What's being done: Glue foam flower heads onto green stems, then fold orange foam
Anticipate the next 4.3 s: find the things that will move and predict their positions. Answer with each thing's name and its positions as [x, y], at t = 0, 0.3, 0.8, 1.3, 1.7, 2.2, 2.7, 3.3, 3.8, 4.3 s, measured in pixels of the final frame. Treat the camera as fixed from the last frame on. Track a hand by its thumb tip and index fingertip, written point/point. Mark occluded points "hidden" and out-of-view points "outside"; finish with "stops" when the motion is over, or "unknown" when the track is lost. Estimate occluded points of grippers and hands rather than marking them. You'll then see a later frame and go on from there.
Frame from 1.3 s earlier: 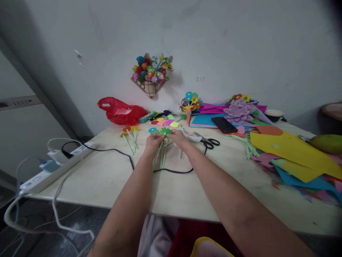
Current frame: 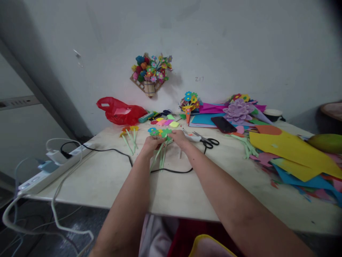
green foam flower on a green stem: [166, 133] [166, 133] [166, 133] [166, 133] [166, 132] [166, 131] [164, 129] [145, 123] [154, 113] [136, 114]
left hand: [168, 139]/[164, 141] [168, 138]/[164, 141] [169, 138]/[164, 141] [169, 138]/[164, 142] [167, 137]/[164, 140] [166, 137]/[164, 138] [164, 136]/[162, 134] [149, 129]/[148, 130] [158, 133]/[158, 134] [151, 130]/[150, 132]
right hand: [167, 133]/[173, 137] [168, 133]/[171, 137] [166, 133]/[169, 136] [166, 132]/[169, 136] [169, 131]/[170, 133] [169, 134]/[168, 136] [173, 133]/[169, 122] [151, 147]/[155, 152] [156, 143]/[159, 146] [155, 148]/[159, 151]

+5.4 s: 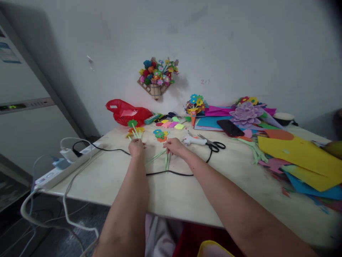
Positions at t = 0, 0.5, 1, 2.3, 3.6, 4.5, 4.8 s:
light green stem: [167, 161] [167, 161] [167, 161] [167, 161] [167, 161] [173, 156] [173, 162]
right hand: [164, 146]/[164, 149] [164, 145]/[164, 148] [165, 141]/[167, 143] [168, 133]/[171, 136] [172, 134]/[174, 134] [178, 130]/[178, 134] [173, 133]/[173, 137]

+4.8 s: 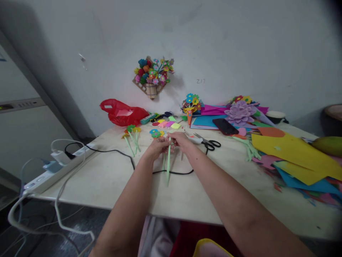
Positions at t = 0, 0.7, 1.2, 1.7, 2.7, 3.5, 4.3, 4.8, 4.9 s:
light green stem: [169, 161] [158, 164] [151, 159] [152, 159] [153, 160] [159, 161] stops
orange foam flower head: hidden hidden [159, 139] [156, 140] hidden hidden [172, 137] [173, 150] [173, 150]
left hand: [173, 142]/[171, 144] [168, 140]/[168, 141] [152, 136]/[152, 136] [151, 136]/[151, 137] [150, 139]/[149, 139] [153, 139]/[153, 140] [163, 135]/[166, 141] [159, 136]/[163, 138] [160, 135]/[163, 137]
right hand: [169, 132]/[169, 136] [169, 133]/[171, 137] [165, 139]/[163, 140] [161, 145]/[160, 146] [161, 144]/[159, 145] [162, 146]/[155, 146] [171, 136]/[172, 133] [173, 141]/[172, 139] [173, 138]/[173, 139]

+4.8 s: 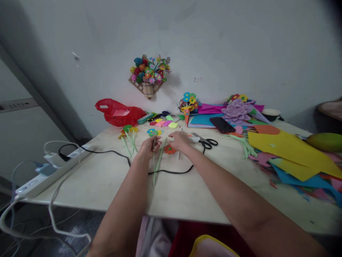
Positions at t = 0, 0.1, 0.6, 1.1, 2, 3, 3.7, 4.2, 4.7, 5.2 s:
white hot glue gun: [193, 139] [193, 139] [193, 139] [185, 138] [185, 138] [186, 129] [183, 131] stops
left hand: [156, 136]/[160, 138] [157, 135]/[160, 137] [162, 136]/[164, 138] stops
right hand: [170, 141]/[169, 139] [170, 137]/[170, 138] [169, 136]/[168, 139] [182, 130]/[181, 134] [188, 140]/[189, 135] [179, 134]/[182, 136] [175, 137]/[179, 141] stops

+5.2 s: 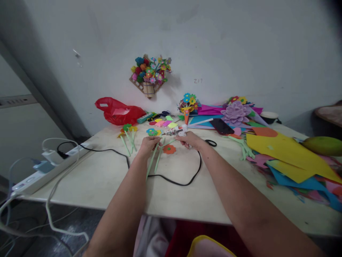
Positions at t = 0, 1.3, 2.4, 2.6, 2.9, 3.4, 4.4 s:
orange foam flower head: [169, 149] [169, 149] [169, 149] [168, 150] [171, 144] [173, 132] [172, 133]
white hot glue gun: [182, 131] [186, 132] [193, 139] stops
left hand: [162, 138]/[161, 139] [159, 136]/[158, 137] [157, 137]/[158, 136] [157, 137]/[158, 136] [158, 136]/[158, 136] [164, 139]/[164, 138] [169, 141]/[170, 141]
right hand: [175, 138]/[181, 142] [182, 137]/[186, 136] [172, 153]/[173, 150] [173, 151]/[173, 151] [175, 143]/[174, 143] [177, 135]/[179, 132] [173, 135]/[172, 134]

